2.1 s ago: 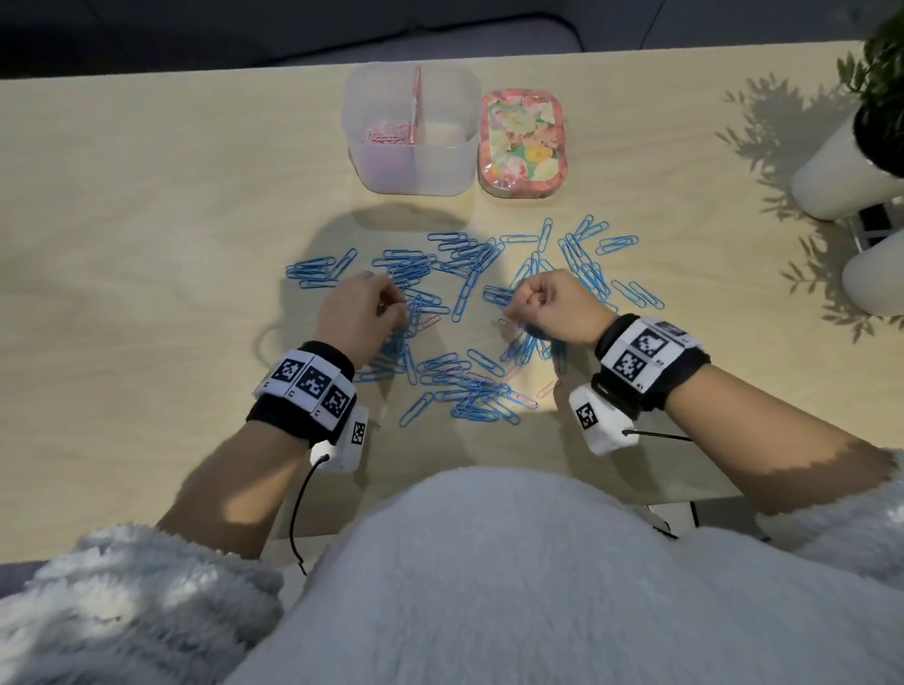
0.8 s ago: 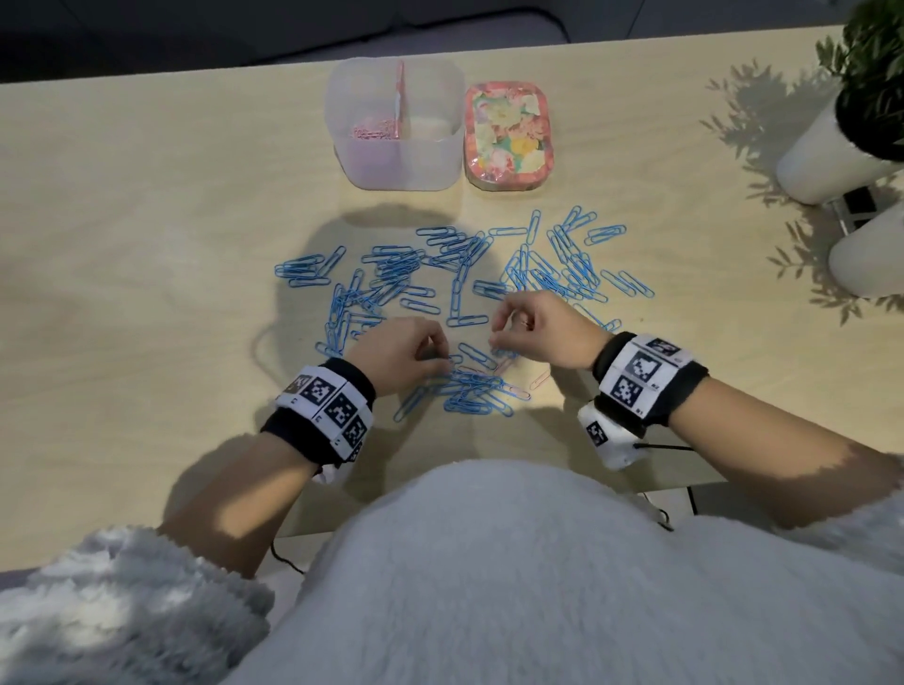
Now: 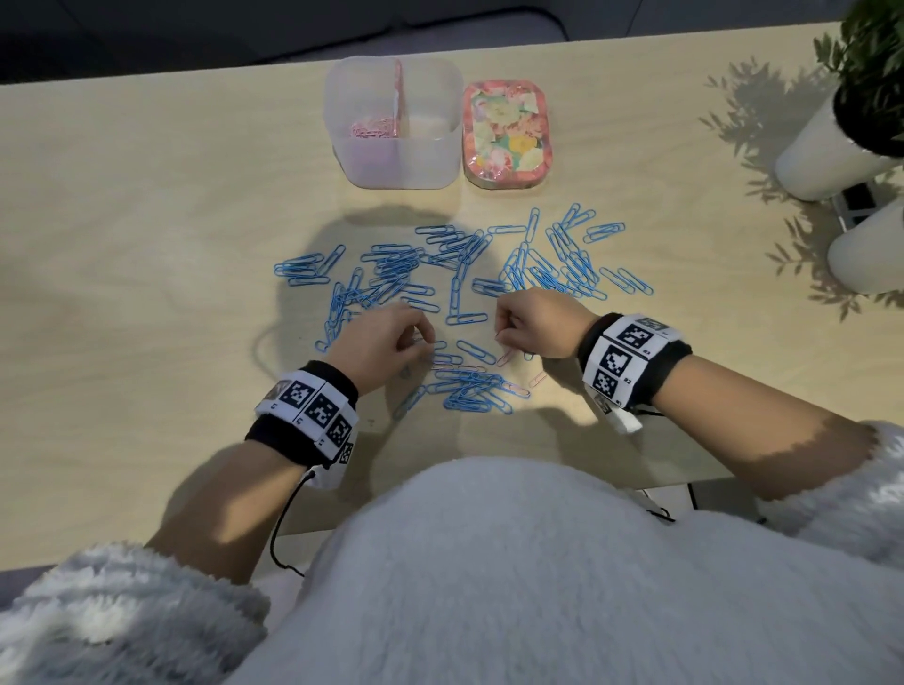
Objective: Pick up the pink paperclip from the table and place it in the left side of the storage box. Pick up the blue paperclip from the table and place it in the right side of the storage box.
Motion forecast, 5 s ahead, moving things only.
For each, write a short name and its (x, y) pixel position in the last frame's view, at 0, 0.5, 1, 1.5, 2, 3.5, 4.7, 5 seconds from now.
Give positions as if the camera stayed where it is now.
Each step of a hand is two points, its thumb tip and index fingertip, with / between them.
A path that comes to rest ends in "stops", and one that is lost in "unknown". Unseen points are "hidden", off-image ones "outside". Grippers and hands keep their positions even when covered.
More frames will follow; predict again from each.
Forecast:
pile of blue paperclips: (456, 294) (456, 294) (456, 294) (456, 294) (456, 294) (456, 294) (456, 294) (425, 318)
left hand: (430, 341)/(427, 340) (430, 330)/(428, 332) (460, 327)/(464, 338) (472, 359)/(467, 354) (467, 355)/(459, 354) (432, 259)/(427, 260) (330, 348)/(288, 271) (350, 333)/(321, 270)
right hand: (503, 332)/(501, 329) (540, 299)/(520, 296) (518, 356)/(519, 356) (538, 373)/(549, 367) (547, 356)/(532, 361) (540, 355)/(553, 349) (354, 89)/(350, 90) (387, 211)/(374, 212)

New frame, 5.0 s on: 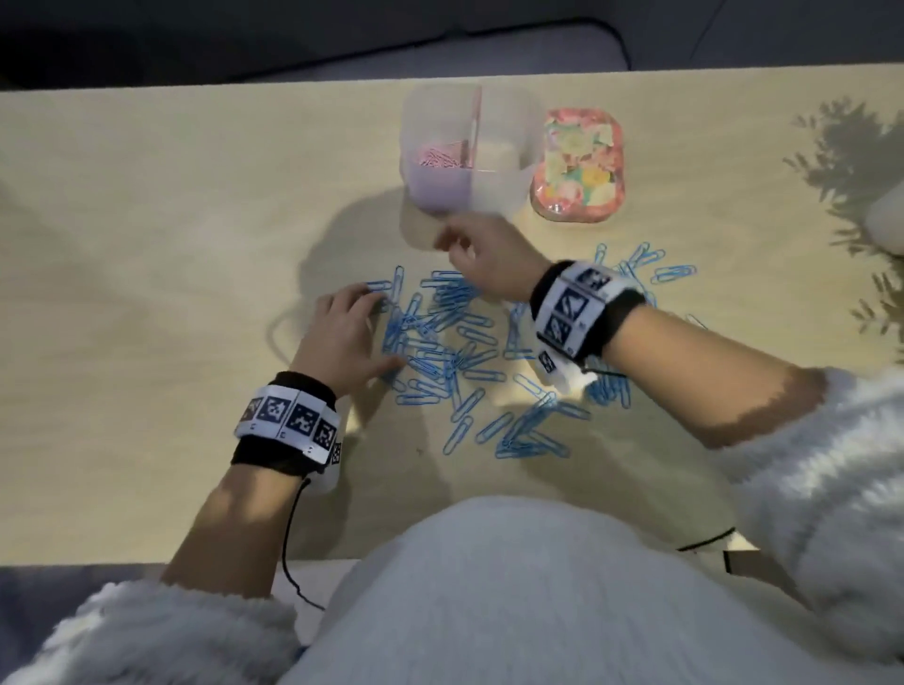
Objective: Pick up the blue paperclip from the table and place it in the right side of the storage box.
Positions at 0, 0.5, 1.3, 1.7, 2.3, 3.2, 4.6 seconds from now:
pile of blue paperclips: (480, 349) (507, 353) (519, 353) (519, 362) (521, 372) stops
bunch of blue paperclips: hidden hidden hidden (534, 314) (514, 120) (505, 154) (505, 154)
left hand: (405, 359)/(379, 292) (428, 336)/(418, 301) (495, 376)/(482, 308) (493, 354)/(486, 316) (482, 318)/(475, 305) (494, 174)/(501, 171) (468, 331)/(461, 321)
right hand: (455, 242)/(439, 241) (664, 252)/(664, 252) (538, 351)/(563, 305) (538, 322)/(527, 307) (516, 126)/(516, 124) (613, 255)/(605, 254) (527, 272)/(532, 275)

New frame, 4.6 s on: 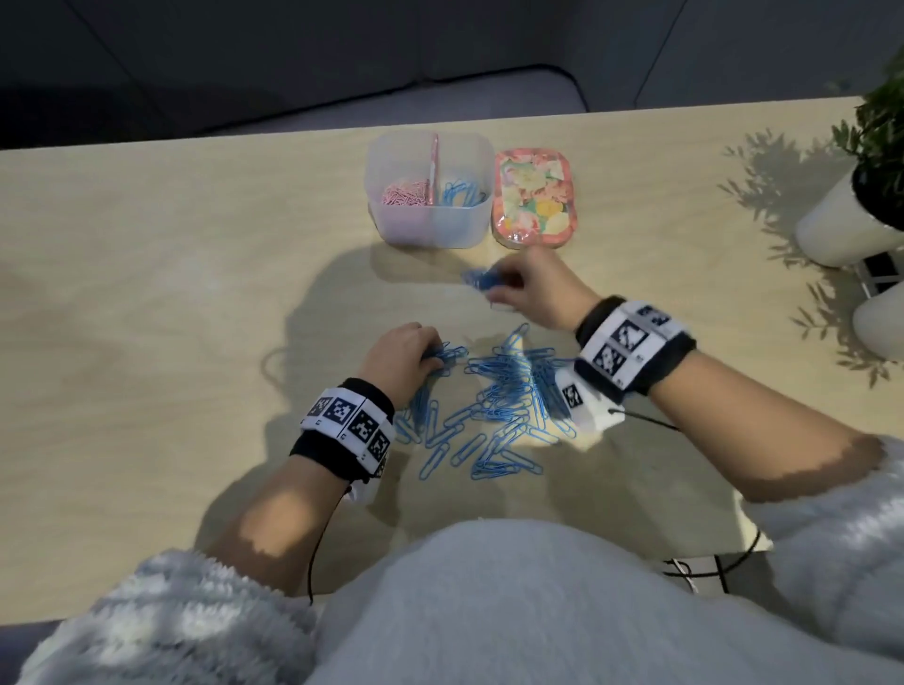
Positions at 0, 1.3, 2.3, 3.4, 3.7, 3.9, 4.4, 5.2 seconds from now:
pile of blue paperclips: (494, 403) (526, 393) (509, 397) (481, 404) (481, 404) (481, 404) (500, 401) (495, 412)
bunch of blue paperclips: (486, 280) (467, 195) (467, 195) hidden hidden hidden hidden hidden
left hand: (440, 358)/(433, 349) (519, 386)/(488, 329) (485, 366)/(487, 348) (465, 189)/(449, 173) (481, 171)/(464, 178) (469, 191)/(476, 190) (491, 398)/(493, 352) (461, 368)/(460, 354)
right hand: (491, 299)/(496, 302) (634, 352)/(641, 338) (525, 357)/(518, 337) (500, 160)/(481, 161) (555, 241)/(542, 247) (592, 335)/(594, 335) (512, 393)/(521, 361) (514, 357)/(504, 344)

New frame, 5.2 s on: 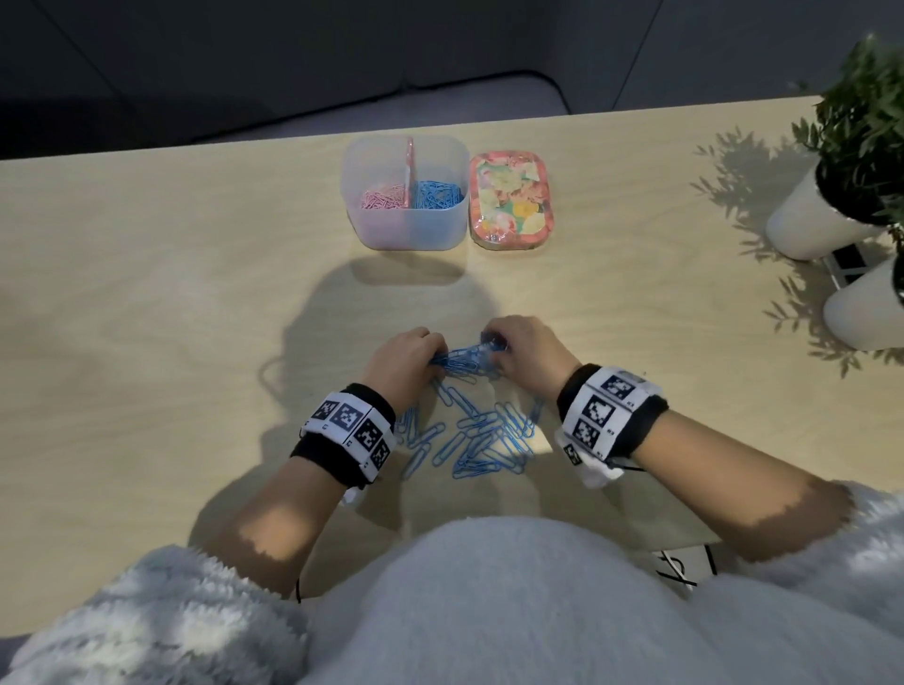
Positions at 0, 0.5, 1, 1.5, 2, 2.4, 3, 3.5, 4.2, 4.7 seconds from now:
pile of blue paperclips: (473, 410) (451, 407) (451, 407) (451, 407) (451, 407) (444, 403) (429, 415) (444, 420) stops
left hand: (441, 368)/(440, 354) (436, 349)/(433, 336) (436, 232)/(430, 225) (448, 171)/(429, 183) (414, 333)/(398, 292) (414, 409)/(403, 345) (418, 383)/(413, 369) (398, 330)/(395, 327) (439, 166)/(429, 175) (372, 360)/(351, 327)
right hand: (493, 355)/(483, 342) (446, 169)/(456, 162) (496, 155)/(478, 151) (581, 368)/(584, 359) (510, 385)/(510, 359) (465, 368)/(491, 338) (456, 379)/(445, 368) (460, 233)/(463, 234) (481, 178)/(474, 203) (518, 468)/(521, 371)

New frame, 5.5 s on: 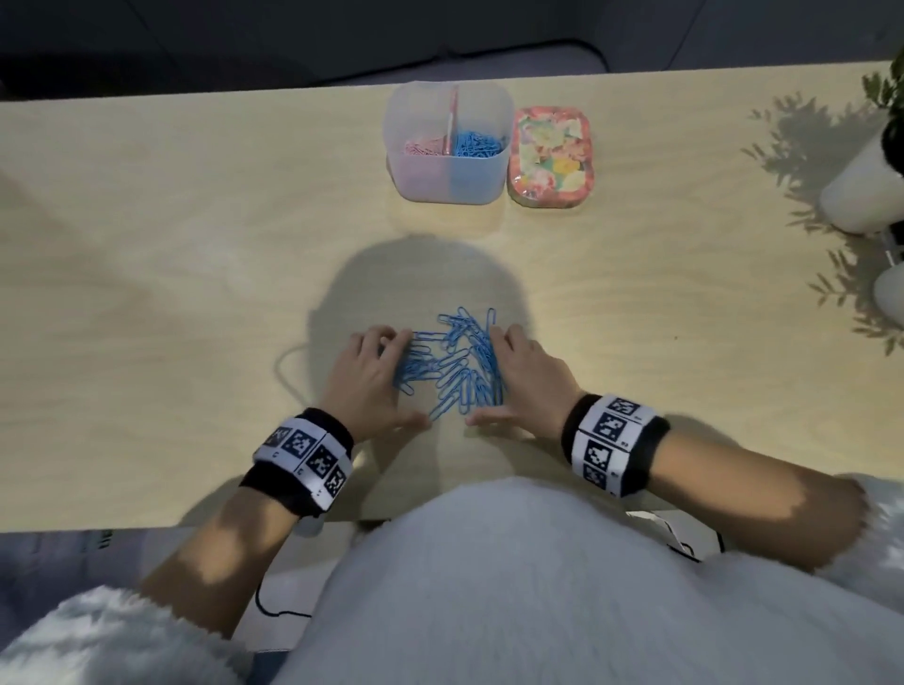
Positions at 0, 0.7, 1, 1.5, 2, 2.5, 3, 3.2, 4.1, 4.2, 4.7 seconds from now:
pile of blue paperclips: (453, 363) (473, 348) (457, 349) (457, 349) (457, 349) (451, 344) (455, 342) (457, 329) (469, 321) stops
bunch of blue paperclips: hidden hidden hidden hidden hidden hidden hidden (474, 336) (502, 109) (495, 96) hidden
bunch of blue paperclips: hidden hidden hidden hidden hidden hidden hidden hidden (435, 313) (434, 300) (481, 109)
left hand: (437, 422)/(405, 335) (443, 325)/(444, 325) (434, 313)/(435, 318) (430, 174)/(435, 188) (464, 125)/(473, 135) (411, 336)/(411, 326) (439, 383)/(439, 334) (457, 354)/(459, 320) (441, 319)/(447, 315) (441, 305)/(448, 304) (471, 120)/(478, 117)
right hand: (467, 423)/(493, 336) (488, 330)/(487, 322) (506, 194)/(521, 185) (497, 108)/(493, 117) (556, 270)/(546, 274) (503, 390)/(502, 379) (466, 394)/(485, 323) (475, 349)/(472, 320) (501, 138)/(507, 128) (499, 120)/(499, 114) (560, 152)/(535, 147)

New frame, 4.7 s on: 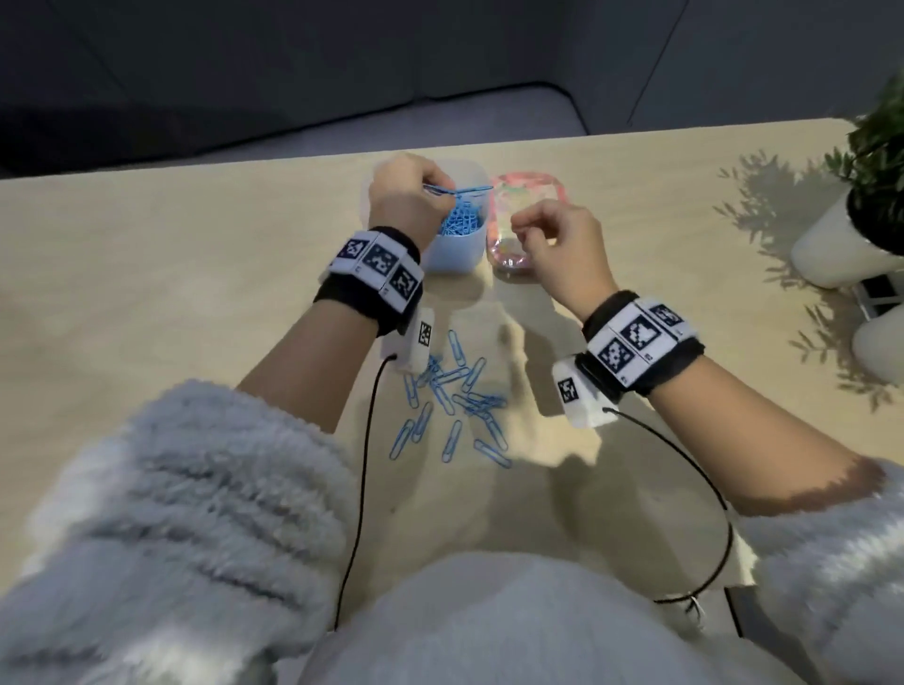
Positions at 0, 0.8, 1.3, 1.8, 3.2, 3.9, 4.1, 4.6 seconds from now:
pile of blue paperclips: (452, 395) (429, 387) (444, 419) (449, 407) (449, 400) (449, 400) (449, 400) (441, 397)
left hand: (445, 201)/(451, 198) (423, 421)/(404, 358) (400, 479)/(396, 397) (440, 422)/(439, 398) (442, 281)/(439, 281) (450, 220)/(454, 224) (452, 207)/(442, 196) (399, 453)/(380, 447)
right hand: (536, 232)/(511, 226) (436, 378)/(441, 356) (502, 467)/(500, 393) (450, 418)/(449, 390) (504, 204)/(492, 199) (518, 391)/(511, 389) (504, 390)/(510, 388) (455, 416)/(464, 384)

